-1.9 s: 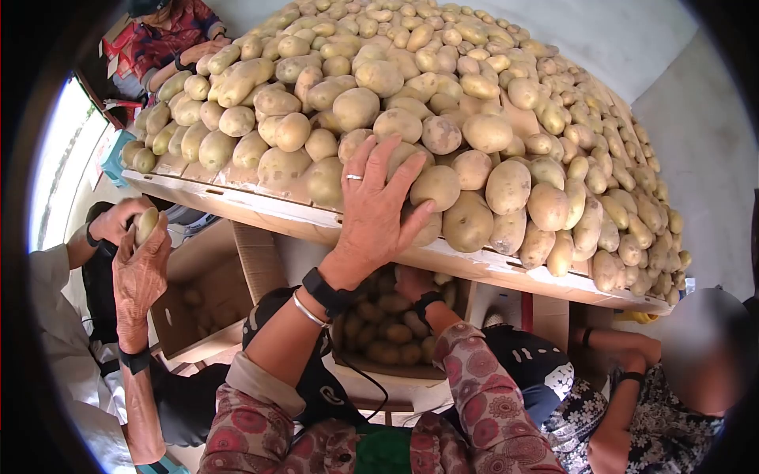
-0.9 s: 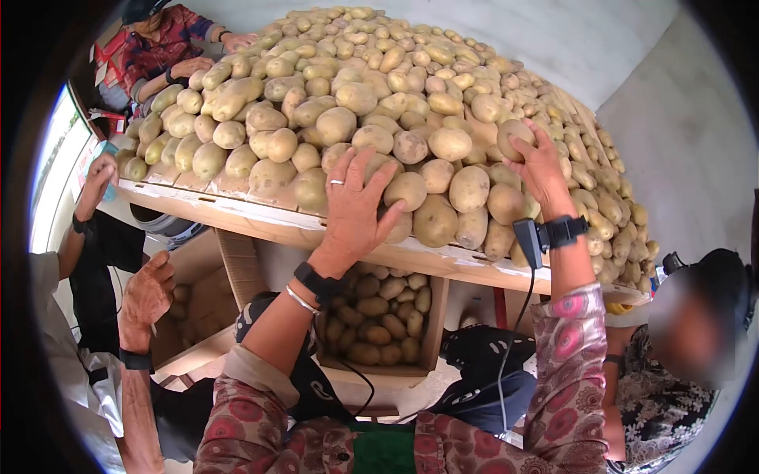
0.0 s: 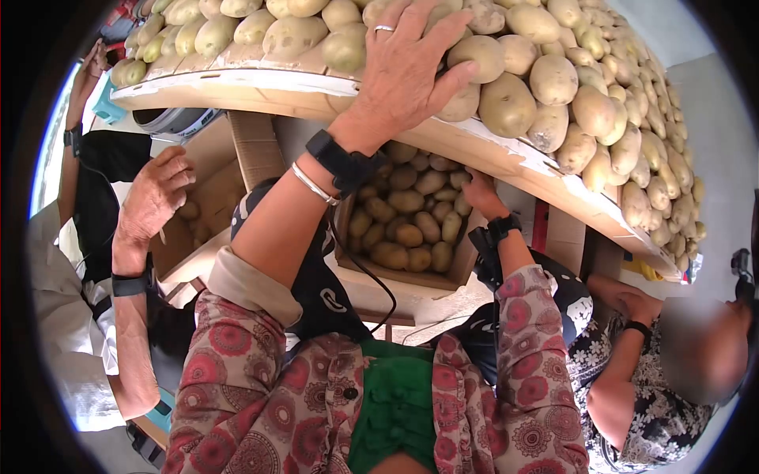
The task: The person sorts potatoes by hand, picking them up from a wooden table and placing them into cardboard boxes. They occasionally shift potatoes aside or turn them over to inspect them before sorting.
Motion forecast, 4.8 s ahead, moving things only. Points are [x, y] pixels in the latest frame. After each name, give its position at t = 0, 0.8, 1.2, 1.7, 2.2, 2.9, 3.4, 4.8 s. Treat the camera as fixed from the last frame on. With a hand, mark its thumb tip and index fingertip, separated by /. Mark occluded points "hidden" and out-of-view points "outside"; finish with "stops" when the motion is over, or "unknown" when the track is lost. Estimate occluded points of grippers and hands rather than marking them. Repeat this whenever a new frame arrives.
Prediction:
large oval yellow potato: hidden hidden [432, 185] [573, 195] [572, 34] hidden hidden hidden
left hand: [481, 64]/[467, 4] [452, 37]/outside unknown
right hand: [461, 178]/[466, 160] [434, 172]/[453, 154] [424, 188]/[445, 171] [582, 247]/[586, 154] [587, 38]/[595, 22] [477, 205]/[473, 200] [452, 191]/[463, 165] [434, 198]/[446, 183]

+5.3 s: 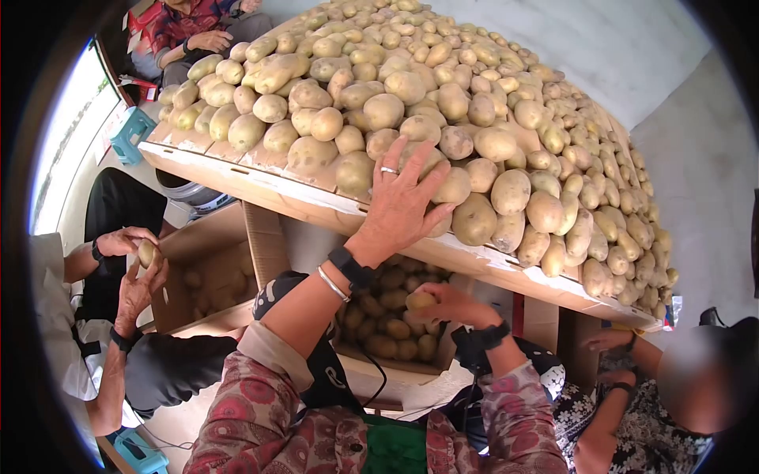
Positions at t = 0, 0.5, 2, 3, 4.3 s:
yellowish potato: [420, 303] [558, 140] hidden hidden hidden
greenish tan potato: hidden hidden [421, 312] hidden [578, 193]
right hand: [413, 315]/[413, 304] [564, 143]/[568, 136] [418, 330]/[423, 312] [420, 316]/[424, 302] [593, 195]/[584, 174]

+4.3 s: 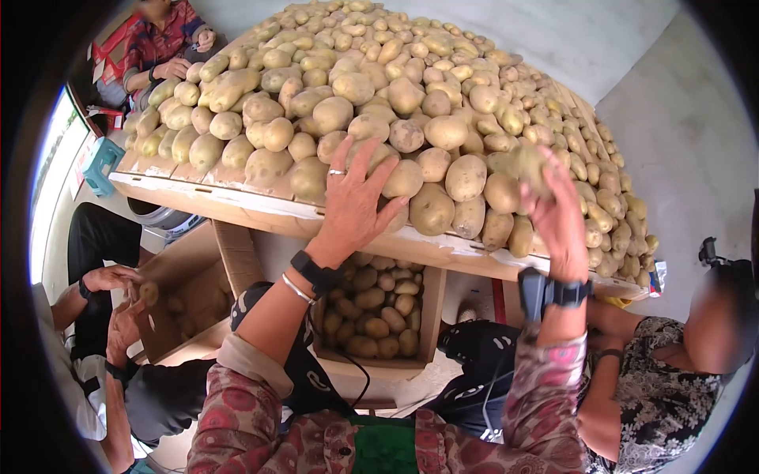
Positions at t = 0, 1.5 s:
right hand: [547, 169]/[537, 150] [390, 318]/[389, 314]

